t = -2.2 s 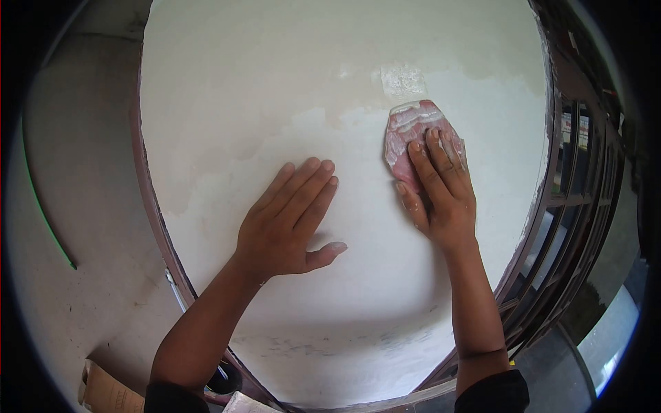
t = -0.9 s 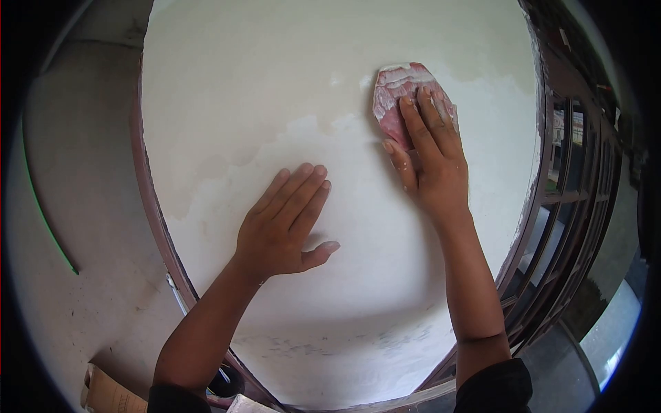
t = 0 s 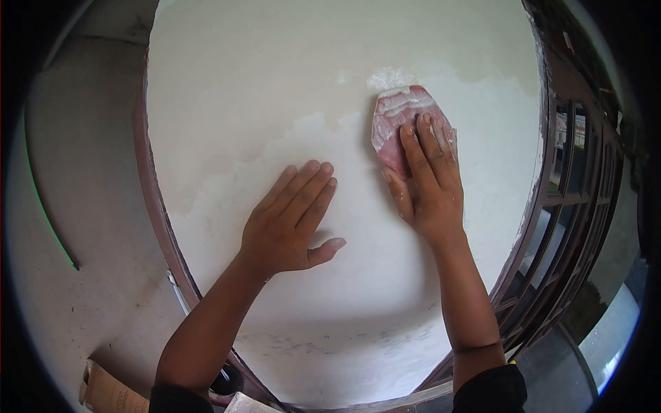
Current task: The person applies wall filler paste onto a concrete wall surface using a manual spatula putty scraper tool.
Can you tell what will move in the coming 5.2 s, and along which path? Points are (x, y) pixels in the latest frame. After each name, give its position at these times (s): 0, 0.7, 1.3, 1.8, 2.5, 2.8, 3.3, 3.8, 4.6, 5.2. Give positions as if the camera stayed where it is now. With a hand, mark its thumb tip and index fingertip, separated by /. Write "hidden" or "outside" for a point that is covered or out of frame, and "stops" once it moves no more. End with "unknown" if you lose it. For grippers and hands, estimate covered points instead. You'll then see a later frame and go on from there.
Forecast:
red plastic putty scraper: (411, 128) (411, 122) (395, 129) (404, 130) (429, 134) (416, 119) (415, 123) (465, 84) (466, 108) (437, 109)
right hand: (385, 172)/(401, 127) (390, 162)/(406, 120) (377, 167)/(390, 125) (385, 167)/(398, 126) (404, 173)/(423, 132) (397, 160)/(412, 119) (395, 160)/(411, 119) (487, 85)/(488, 83) (478, 106)/(481, 109) (448, 139)/(434, 108)

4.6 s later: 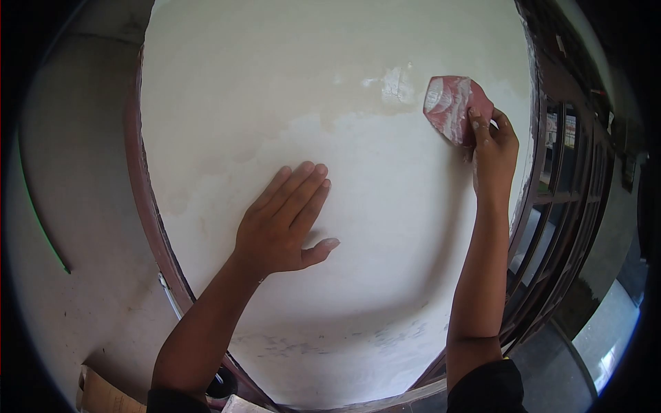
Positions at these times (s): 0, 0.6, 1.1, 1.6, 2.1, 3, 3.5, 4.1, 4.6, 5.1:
red plastic putty scraper: (459, 109) (431, 111) (417, 254) (336, 396) outside outside outside stops
right hand: (471, 108)/(473, 110) (441, 140)/(427, 110) (428, 280)/(426, 257) (344, 391)/(339, 389) outside/(283, 412) outside outside outside stops

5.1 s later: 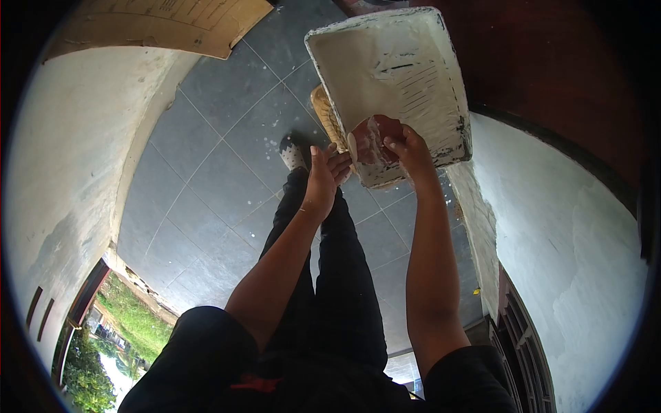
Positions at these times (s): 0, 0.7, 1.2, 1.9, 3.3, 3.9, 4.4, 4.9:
red plastic putty scraper: (376, 141) (401, 157) (398, 164) (435, 189) hidden hidden hidden hidden
left hand: (311, 144)/(338, 146) (307, 149)/(329, 150) (305, 151)/(329, 151) (296, 180)/(327, 156) unknown
right hand: (385, 139)/(385, 128) (408, 167)/(412, 149) (430, 161)/(412, 154) (478, 199)/(451, 174) unknown

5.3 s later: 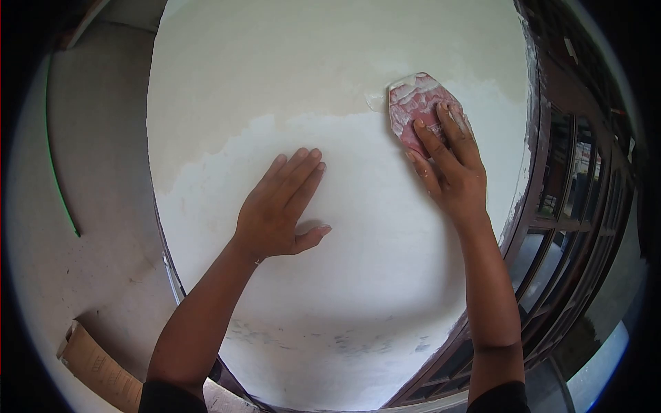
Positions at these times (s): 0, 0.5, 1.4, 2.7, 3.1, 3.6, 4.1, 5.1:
red plastic putty scraper: (422, 113) (457, 89) (412, 68) (401, 90) (417, 132) (360, 187) (394, 99) (412, 148)
left hand: (324, 221)/(318, 165) (328, 218)/(321, 166) (325, 219)/(321, 167) (324, 219)/(319, 168) (324, 218)/(320, 168) (323, 217)/(320, 166) (322, 203)/(323, 165) (324, 204)/(324, 171)
right hand: (410, 156)/(418, 126) (468, 111)/(473, 94) (434, 59)/(440, 65) (418, 125)/(406, 93) (433, 167)/(422, 133) (390, 213)/(368, 182) (405, 133)/(393, 96) (427, 182)/(408, 141)

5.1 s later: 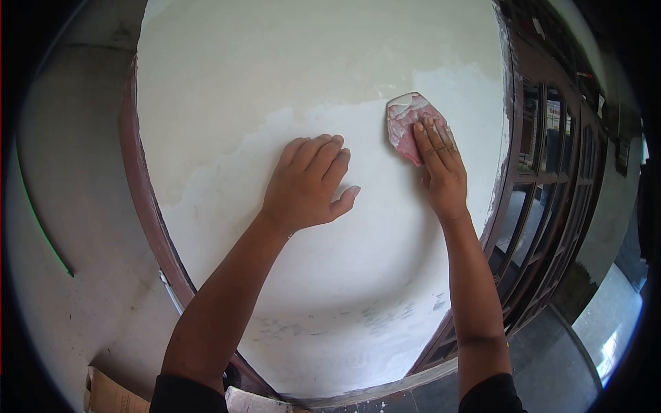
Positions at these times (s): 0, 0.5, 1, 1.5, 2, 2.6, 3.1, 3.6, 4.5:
red plastic putty scraper: (415, 127) (425, 117) (405, 223) (292, 394) outside outside outside outside outside
left hand: (345, 186)/(344, 156) (345, 185)/(344, 155) (340, 229)/(328, 197) outside outside outside outside stops
right hand: (429, 155)/(413, 122) (439, 150)/(427, 112) (408, 246)/(410, 220) (303, 399)/(293, 392) outside outside outside outside outside

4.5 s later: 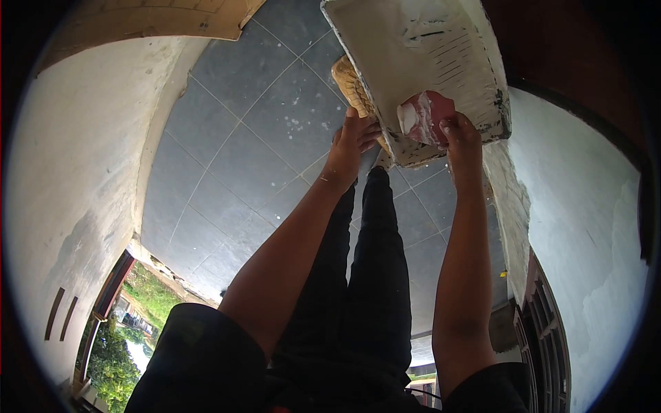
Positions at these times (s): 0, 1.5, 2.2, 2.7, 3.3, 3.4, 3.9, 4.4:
red plastic putty scraper: (427, 118) (570, 242) hidden hidden hidden hidden hidden hidden
left hand: (346, 105)/(375, 119) (332, 154)/(377, 140) unknown
right hand: (442, 119)/(437, 115) (558, 282)/(573, 226) unknown

